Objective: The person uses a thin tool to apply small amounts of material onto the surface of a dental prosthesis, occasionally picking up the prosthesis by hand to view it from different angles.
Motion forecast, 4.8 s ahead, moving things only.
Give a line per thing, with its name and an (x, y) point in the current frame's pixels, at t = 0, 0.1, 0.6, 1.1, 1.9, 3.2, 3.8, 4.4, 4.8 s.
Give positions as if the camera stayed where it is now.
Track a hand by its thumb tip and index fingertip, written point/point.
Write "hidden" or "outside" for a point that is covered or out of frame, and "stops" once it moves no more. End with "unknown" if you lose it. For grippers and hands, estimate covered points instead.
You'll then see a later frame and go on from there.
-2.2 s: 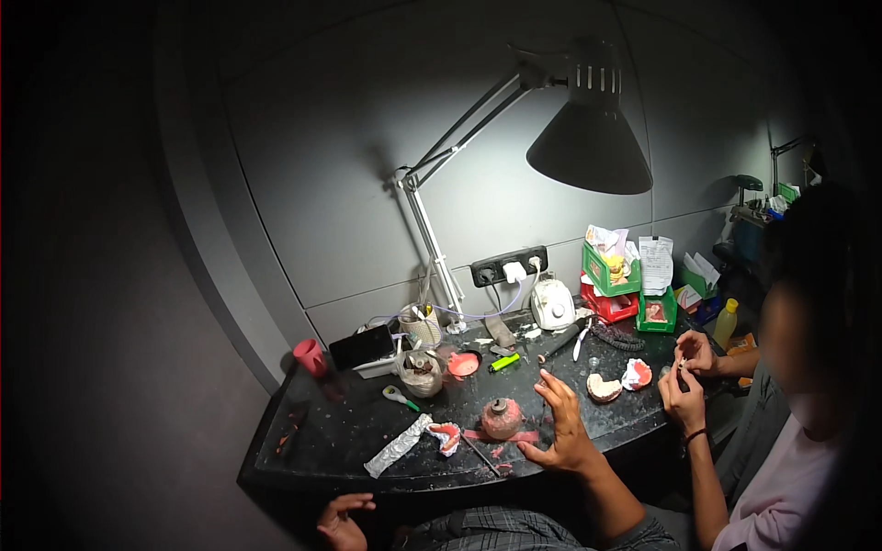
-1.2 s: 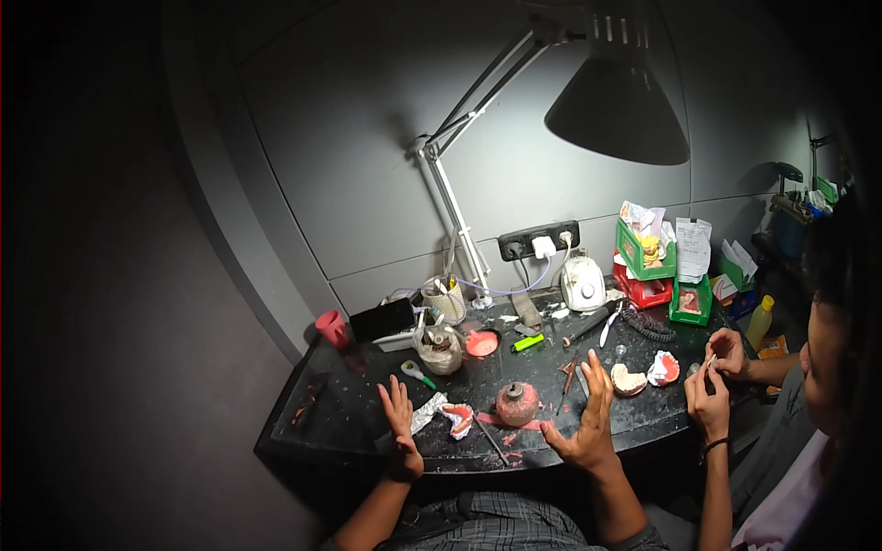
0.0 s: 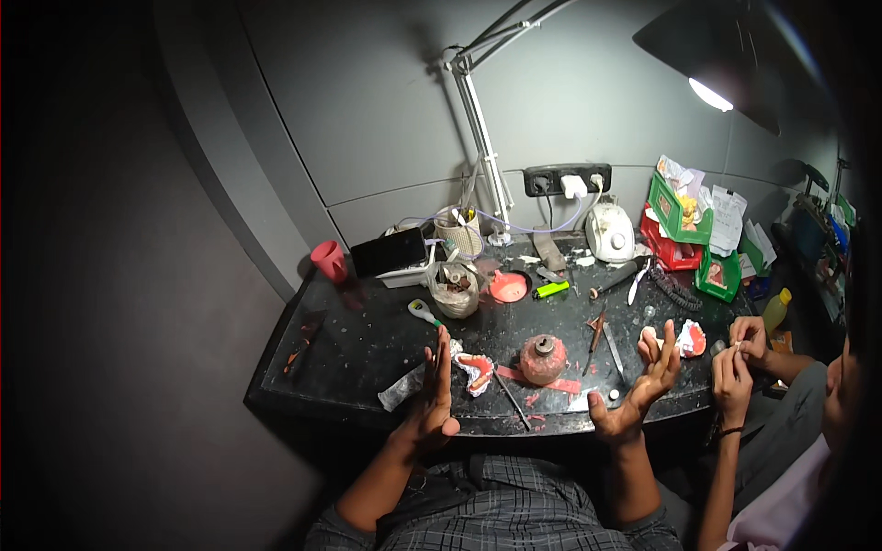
round wax-covered glass spirit lamp: (543, 358) (543, 358) (543, 358) (543, 358) (543, 358) (526, 386) (522, 388) stops
right hand: (592, 392)/(678, 348) (586, 393)/(671, 347) (589, 389)/(664, 344) (590, 386)/(651, 340) (526, 387)/(566, 344) (514, 413)/(543, 360) (516, 420)/(536, 362) stops

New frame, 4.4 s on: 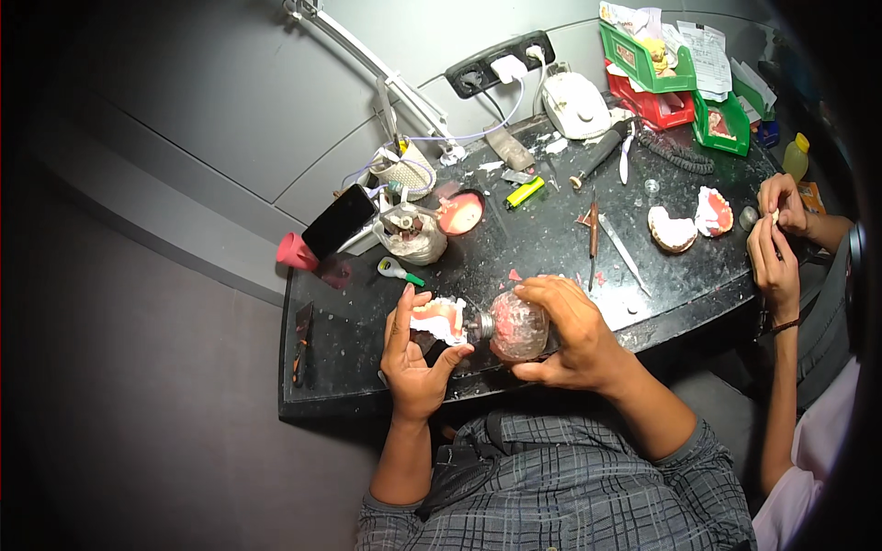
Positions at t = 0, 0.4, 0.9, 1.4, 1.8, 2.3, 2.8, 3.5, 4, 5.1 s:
round wax-covered glass spirit lamp: (517, 326) (514, 334) (515, 330) (513, 332) (514, 331) (519, 319) (515, 329) (519, 321) (518, 326) (529, 272)
left hand: (475, 348)/(408, 285) (472, 347)/(411, 292) (468, 350)/(403, 295) (465, 347)/(423, 294) (462, 349)/(419, 294) (423, 351)/(430, 293) (440, 347)/(433, 291) (425, 354)/(430, 291) (411, 346)/(438, 291) (414, 342)/(421, 297)
right hand: (522, 365)/(521, 292) (522, 369)/(517, 300) (522, 366)/(518, 298) (521, 368)/(516, 297) (522, 368)/(515, 299) (524, 355)/(527, 285) (521, 366)/(518, 295) (520, 357)/(526, 286) (520, 361)/(523, 291) (534, 310)/(571, 222)

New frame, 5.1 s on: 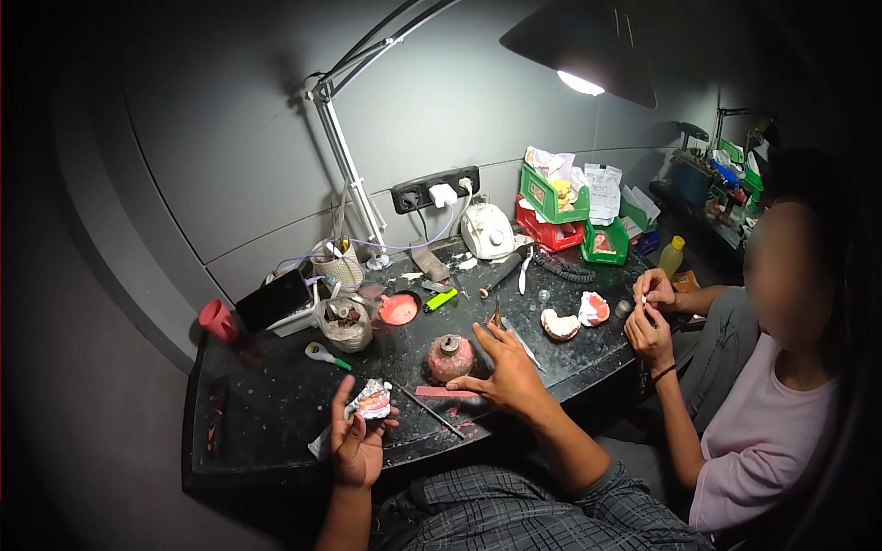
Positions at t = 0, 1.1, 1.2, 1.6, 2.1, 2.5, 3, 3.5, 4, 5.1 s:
pink wax denture on foil-covered cast: (371, 401) (371, 422) (369, 422) (382, 418) (388, 416) (416, 412) (417, 414) (367, 396) (361, 393) (360, 397)
flat steel scalpel: (525, 347) (525, 347) (519, 344) (526, 340) (563, 326) (530, 413) (528, 427) (533, 359) (517, 355) (613, 372)
left hand: (353, 413)/(352, 377) (359, 418)/(351, 380) (366, 420)/(354, 382) (391, 445)/(374, 390) (385, 431)/(392, 390) (378, 414)/(422, 390) (392, 416)/(435, 390) (334, 389)/(380, 384) (324, 387)/(382, 384) (322, 391)/(371, 390)
right hand: (451, 390)/(481, 321) (531, 364)/(539, 356) (532, 362)/(539, 358) (543, 351)/(547, 347) (547, 346)/(550, 346) (496, 421)/(501, 409) (480, 418)/(482, 401) (507, 346)/(506, 344) (497, 352)/(498, 347) (545, 359)/(524, 337)

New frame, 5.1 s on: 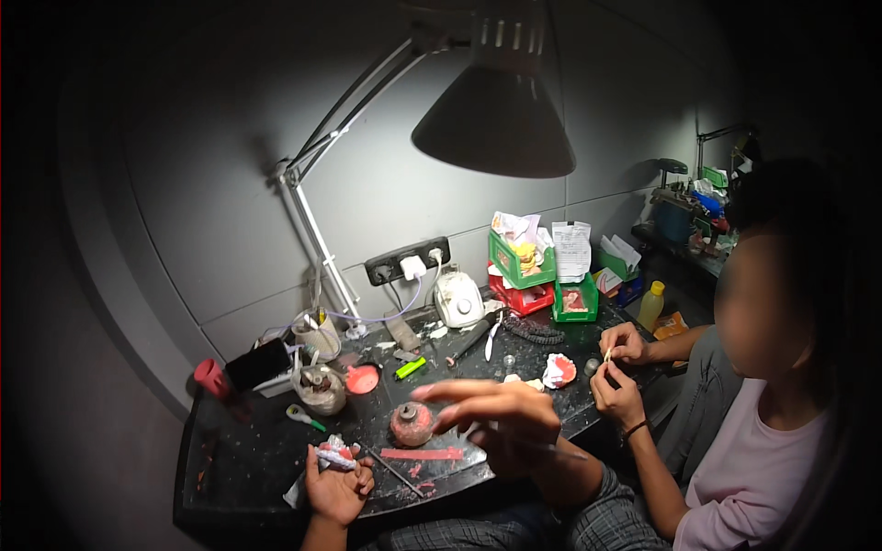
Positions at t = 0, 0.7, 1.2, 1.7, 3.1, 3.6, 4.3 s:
pink wax denture on foil-covered cast: (335, 455) (331, 453) (331, 455) (334, 453) (373, 477) stops
flat steel scalpel: (537, 446) hidden hidden hidden (432, 512) (433, 515) (437, 517)
left hand: (300, 447)/(345, 448) (295, 441)/(339, 442) (299, 435)/(343, 435) (298, 436)/(343, 436) (382, 499)/(367, 465) (382, 496)/(371, 468) (387, 500)/(363, 470)
right hand: (463, 434)/(444, 413) (551, 517)/(481, 501) (561, 508)/(498, 485) (553, 508)/(496, 484) (388, 495)/(384, 485) stops

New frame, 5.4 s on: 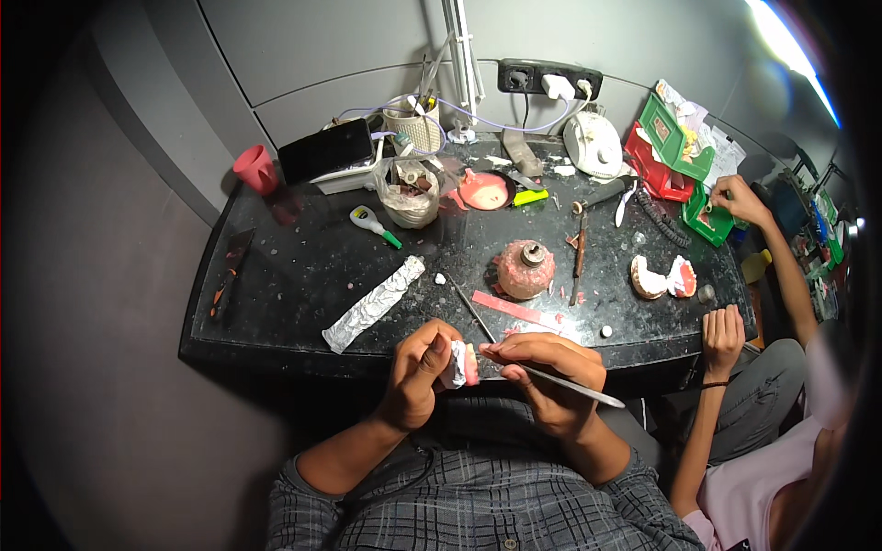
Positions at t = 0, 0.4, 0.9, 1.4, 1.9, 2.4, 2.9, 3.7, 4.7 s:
flat steel scalpel: (558, 382) (558, 369) (555, 371) (554, 370) (553, 370) (551, 370) (550, 368) (566, 406) (550, 414)
left hand: (438, 337)/(461, 351) (446, 341)/(458, 373) (450, 344)/(454, 373) (447, 340)/(456, 374) (448, 340)/(455, 373) (446, 339)/(455, 372) (444, 340)/(453, 370) (455, 367)/(468, 327) (461, 366)/(473, 337)
right hand: (501, 366)/(504, 351) (502, 367)/(494, 364) (499, 370)/(492, 367) (497, 370)/(491, 366) (495, 372)/(489, 367) (494, 372)/(488, 365) (496, 371)/(491, 364) (502, 376)/(506, 359) (486, 380)/(491, 363)

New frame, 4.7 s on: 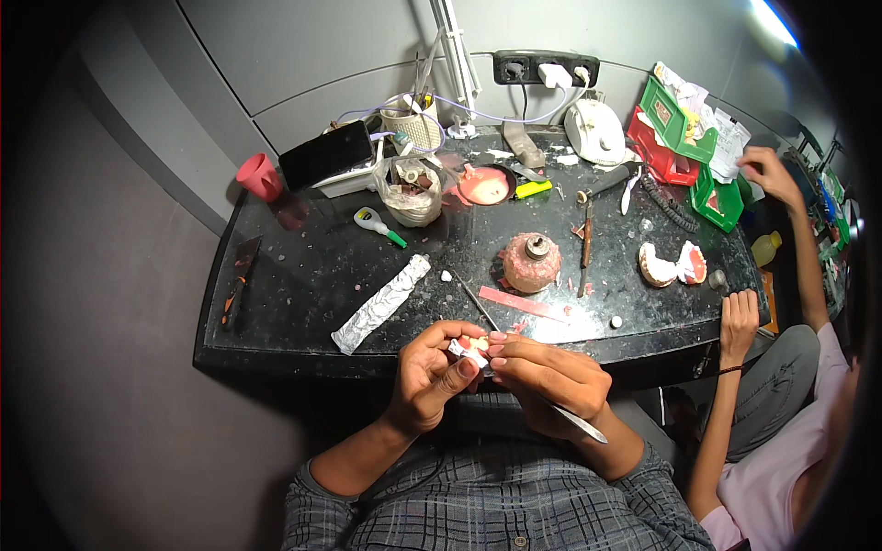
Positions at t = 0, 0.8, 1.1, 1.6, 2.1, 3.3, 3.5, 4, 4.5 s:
pink wax denture on foil-covered cast: (470, 350) (471, 348) (470, 349) (474, 348) (460, 386) (484, 360) (482, 354) (477, 347) (479, 347)
flat steel scalpel: (560, 409) (555, 411) (552, 412) (558, 403) (564, 379) (610, 340) (587, 409) (560, 427) (563, 424)
left hand: (468, 363)/(481, 332) (464, 358)/(481, 334) (465, 357)/(480, 334) (468, 352)/(482, 336) (444, 341)/(470, 391) (469, 379)/(486, 333) (475, 384)/(481, 326) (480, 383)/(473, 317) (484, 382)/(475, 319)
right hand: (495, 376)/(498, 359) (497, 371)/(500, 358) (500, 365)/(499, 356) (504, 362)/(505, 351) (502, 379)/(501, 369) (554, 348)/(551, 349) (525, 375)/(530, 360) (500, 385)/(500, 371) (502, 381)/(503, 369)

